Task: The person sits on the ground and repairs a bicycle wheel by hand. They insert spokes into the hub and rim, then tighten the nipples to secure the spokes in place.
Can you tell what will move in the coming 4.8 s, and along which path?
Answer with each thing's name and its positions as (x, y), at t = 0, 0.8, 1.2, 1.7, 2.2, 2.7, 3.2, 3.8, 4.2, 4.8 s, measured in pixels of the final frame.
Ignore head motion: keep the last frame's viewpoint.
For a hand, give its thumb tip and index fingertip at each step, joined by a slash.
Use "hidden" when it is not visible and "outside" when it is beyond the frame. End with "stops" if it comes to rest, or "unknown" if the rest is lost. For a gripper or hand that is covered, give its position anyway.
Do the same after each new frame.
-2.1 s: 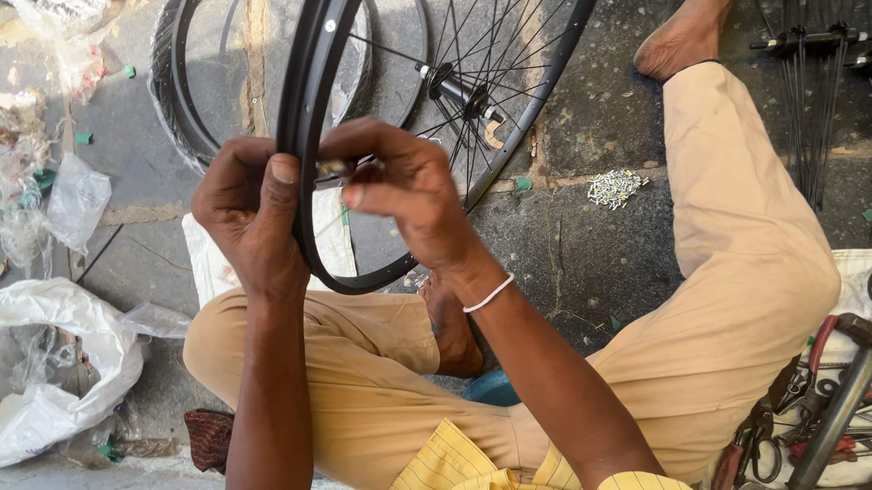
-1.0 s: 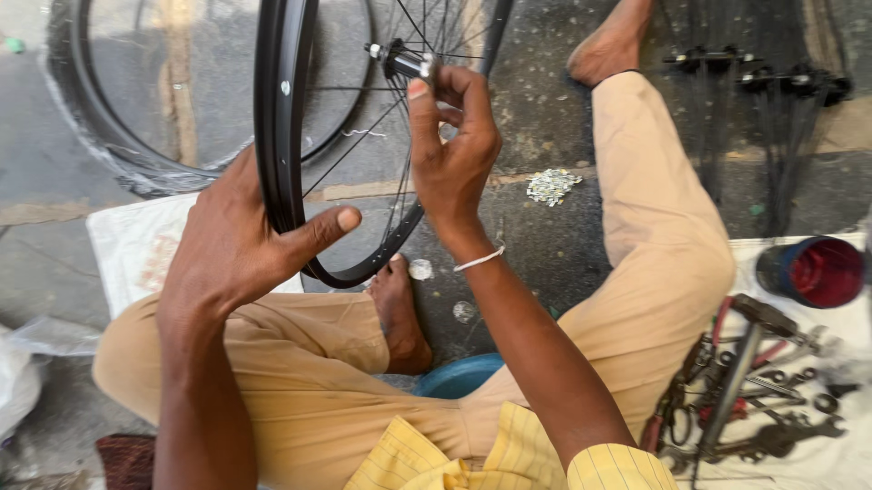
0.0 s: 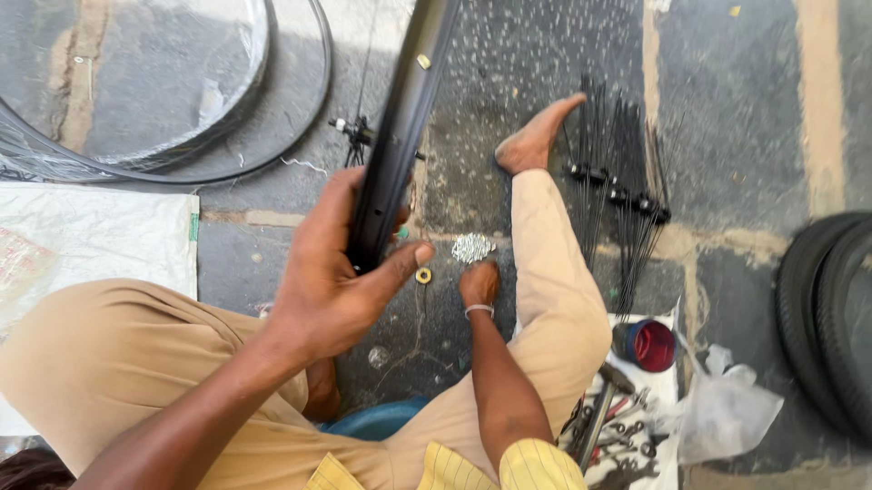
black spoked bicycle wheel: (388, 136) (358, 137) (350, 136) (368, 133) (385, 134) (403, 139) (375, 148) (372, 161) (387, 149) (387, 146)
round brass spoke key: (424, 275) (424, 275) (424, 275) (424, 275) (424, 275) (424, 275) (424, 275) (426, 253) (311, 173) (273, 187)
left hand: (427, 248)/(394, 185) (444, 236)/(411, 201) (454, 244)/(420, 204) (344, 192)/(330, 140) (250, 183)/(261, 136) (273, 186)/(274, 131) (254, 179)/(256, 128) (254, 173)/(263, 124) (254, 171)/(264, 136) (234, 169)/(229, 136)
right hand: (472, 261)/(481, 262) (415, 208)/(402, 152) (423, 208)/(413, 157) (390, 178)/(361, 162) (287, 197)/(262, 174) (279, 193)/(240, 164) (381, 202)/(388, 190) (420, 251)/(422, 253) (289, 201)/(327, 158) (289, 210)/(275, 156)

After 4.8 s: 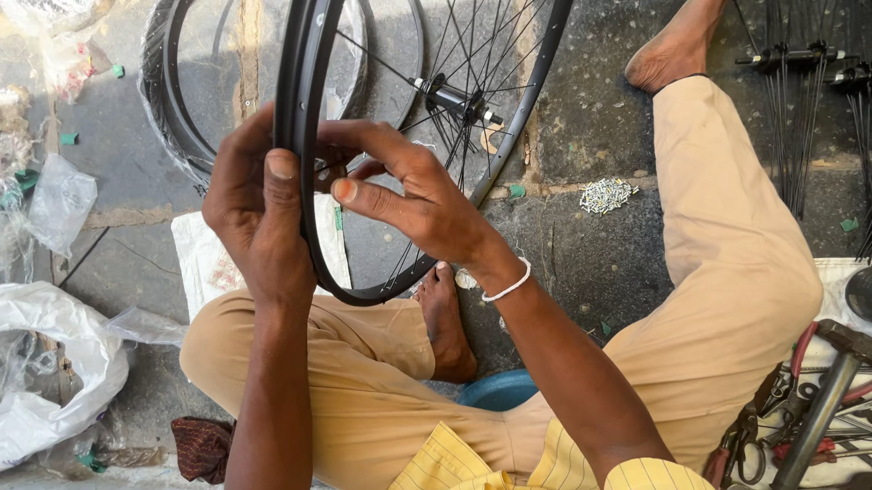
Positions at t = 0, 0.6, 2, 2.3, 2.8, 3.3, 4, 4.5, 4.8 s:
black spoked bicycle wheel: (429, 102) (435, 100) (439, 101) (430, 103) (419, 124) (436, 98) (437, 122) (409, 102) (412, 66)
round brass spoke key: (327, 173) (330, 162) (340, 162) (346, 144) hidden hidden (554, 249) stops
left hand: (282, 164)/(284, 134) (284, 148)/(294, 159) (296, 153)/(299, 153) (297, 154)/(294, 156) (340, 131)/(331, 76) (461, 230)/(402, 136) (483, 218)/(447, 155) (467, 185)/(407, 114) (490, 178)/(450, 134)
right hand: (352, 191)/(333, 142) (328, 194)/(329, 133) (327, 191)/(324, 144) (348, 161)/(353, 142) (547, 250)/(561, 244) (479, 151)/(478, 175) (555, 154)/(564, 136) (630, 201)/(636, 198) (622, 178)/(633, 182)

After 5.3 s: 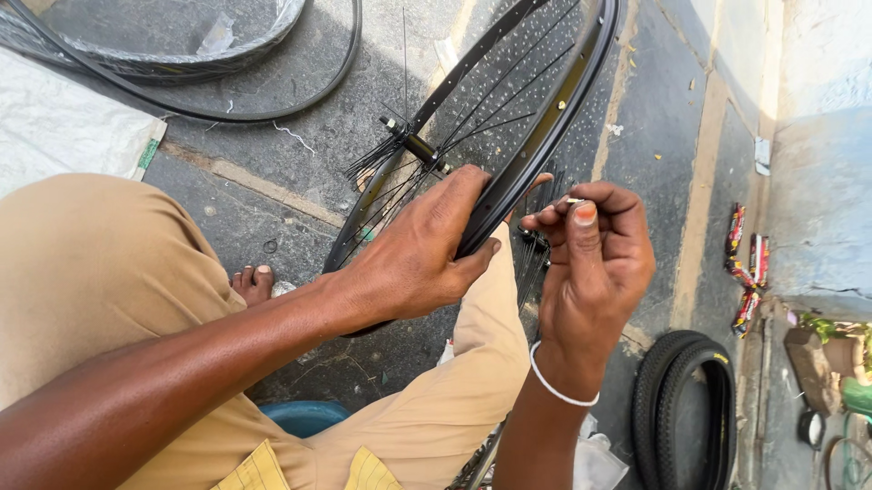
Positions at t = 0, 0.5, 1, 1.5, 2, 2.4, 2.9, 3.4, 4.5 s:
black spoked bicycle wheel: (463, 150) (447, 152) (449, 148) (454, 155) (461, 137) (464, 155) (459, 151) (413, 129) (460, 150)
silver spoke nipple: (575, 201) (503, 207) hidden hidden hidden hidden hidden hidden hidden
left hand: (495, 248)/(483, 198) (509, 259)/(490, 209) (511, 253)/(494, 210) (496, 247)/(482, 190) (410, 210)/(399, 151) (379, 197)/(367, 130) (370, 192)/(357, 121) (325, 235)/(322, 120) (458, 243)/(460, 172)
right hand: (581, 207)/(579, 193) (515, 212)/(527, 161) (509, 217)/(521, 184) (506, 202)/(515, 201) (418, 173)/(403, 122) (379, 136)/(354, 113) (402, 134)/(349, 118) (448, 179)/(454, 137) (409, 275)/(416, 282)

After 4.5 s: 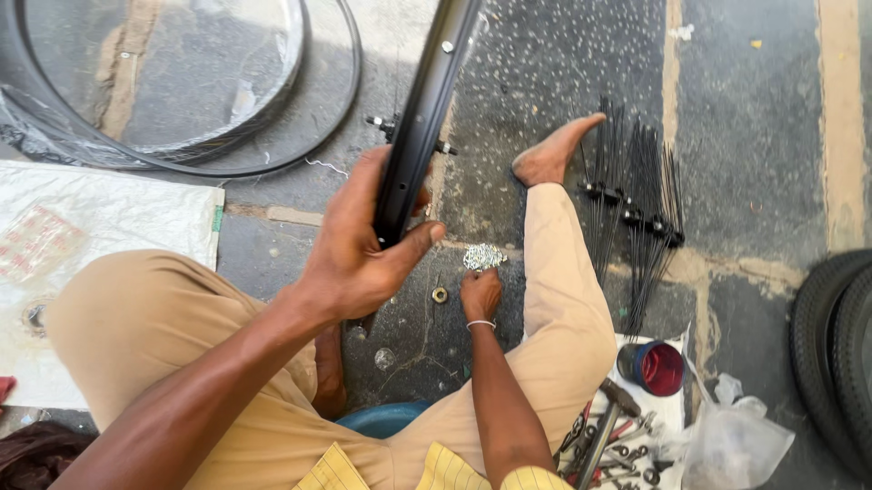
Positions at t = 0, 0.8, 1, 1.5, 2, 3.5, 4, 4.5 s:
left hand: (443, 232)/(421, 158) (474, 244)/(435, 199) (478, 245)/(440, 201) (433, 200)/(421, 187) (321, 194)/(323, 142) unknown
right hand: (471, 265)/(481, 270) (441, 198)/(453, 130) (449, 198)/(456, 133) (476, 171)/(466, 154) (339, 206)/(314, 161) (544, 239)/(535, 234) (506, 271)/(503, 269) (483, 264)/(482, 262)

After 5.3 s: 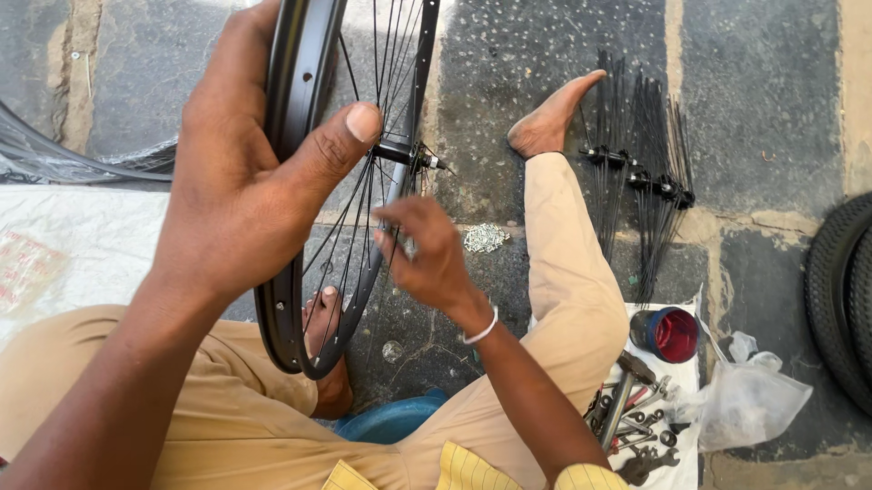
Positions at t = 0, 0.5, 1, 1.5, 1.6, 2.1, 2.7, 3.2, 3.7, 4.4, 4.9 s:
black spoked bicycle wheel: (361, 150) (374, 156) (377, 162) (391, 174) (389, 177) (409, 160) (377, 132) (394, 128) (402, 135) (390, 139) (382, 145)
left hand: (379, 117)/(329, 0) (364, 183)/(314, 141) (387, 190)/(331, 98) (424, 201)/(355, 96) (431, 210)/(366, 93) (449, 182)/(389, 72) (415, 161)/(350, 54) (438, 157)/(373, 43) (437, 164)/(379, 53) (416, 161)/(360, 50) (399, 175)/(354, 70)
right hand: (393, 220)/(389, 202) (430, 140)/(424, 130) (428, 161)/(414, 134) (398, 198)/(404, 193) (398, 189)/(407, 189) (414, 174)/(428, 170) (380, 152)/(387, 161) (379, 154)/(390, 163) (402, 153)/(400, 151) (402, 176)/(410, 181) (389, 203)/(390, 201)

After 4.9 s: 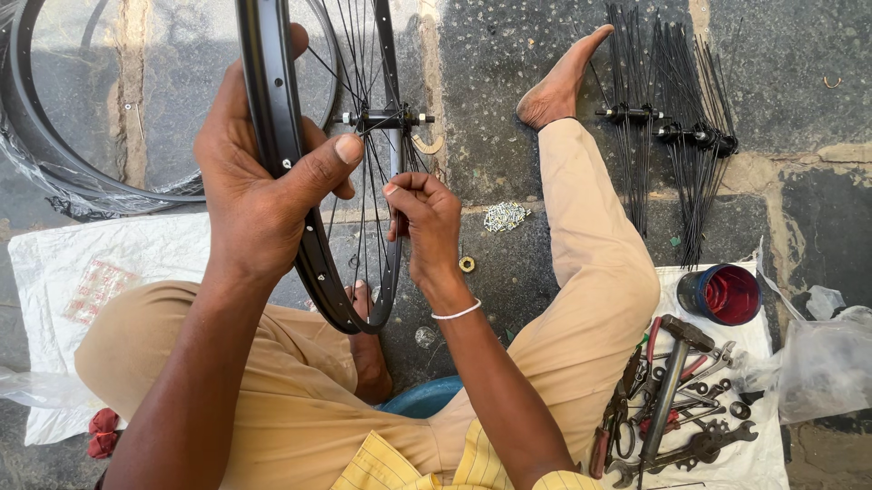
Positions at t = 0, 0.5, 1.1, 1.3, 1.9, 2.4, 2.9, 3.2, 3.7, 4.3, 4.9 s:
black spoked bicycle wheel: (338, 120) (343, 119) (328, 106) (332, 105) (320, 104) (329, 117) (331, 112) (342, 111) (330, 122) (315, 131) (329, 108)
left hand: (355, 144)/(303, 56) (372, 128)/(314, 45) (346, 115)/(284, 38) (348, 121)/(287, 41) (330, 118)/(267, 41) (342, 132)/(286, 49) (337, 140)/(283, 46) (354, 161)/(318, 100) (372, 174)/(333, 94) (367, 182)/(323, 123) (402, 175)/(370, 120)
right hand: (389, 188)/(391, 186) (398, 163)/(406, 162) (384, 158)/(389, 158) (382, 134)/(390, 151) (395, 153)/(396, 159) (400, 181)/(401, 174) (369, 135)/(366, 134) (368, 140)/(370, 133) (479, 225)/(484, 223) (510, 229)/(517, 232) (505, 166)/(500, 178)

